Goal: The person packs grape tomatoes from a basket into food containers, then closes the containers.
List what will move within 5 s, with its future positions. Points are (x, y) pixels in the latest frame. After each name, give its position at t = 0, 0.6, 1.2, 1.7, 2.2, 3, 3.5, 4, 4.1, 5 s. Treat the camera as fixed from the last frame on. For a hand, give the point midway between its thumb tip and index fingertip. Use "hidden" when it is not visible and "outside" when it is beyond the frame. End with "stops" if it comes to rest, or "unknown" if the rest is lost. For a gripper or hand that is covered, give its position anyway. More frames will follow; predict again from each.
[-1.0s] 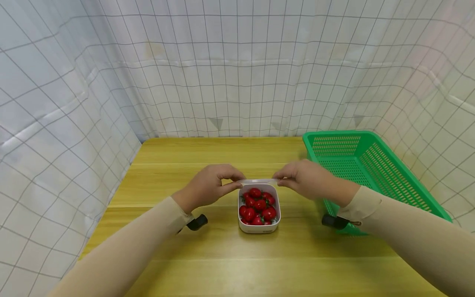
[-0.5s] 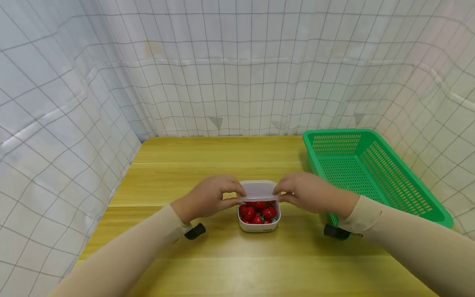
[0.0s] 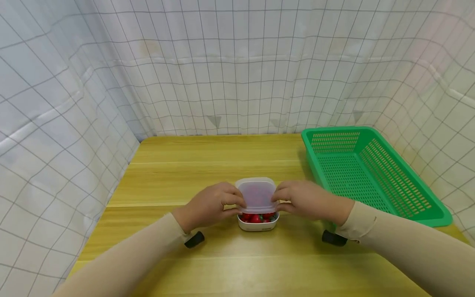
left hand: (236, 212) (237, 216) (238, 213) (239, 209) (240, 210) (245, 210) (245, 209) (246, 208) (247, 208) (241, 202)
right hand: (266, 207) (266, 212) (261, 200) stops

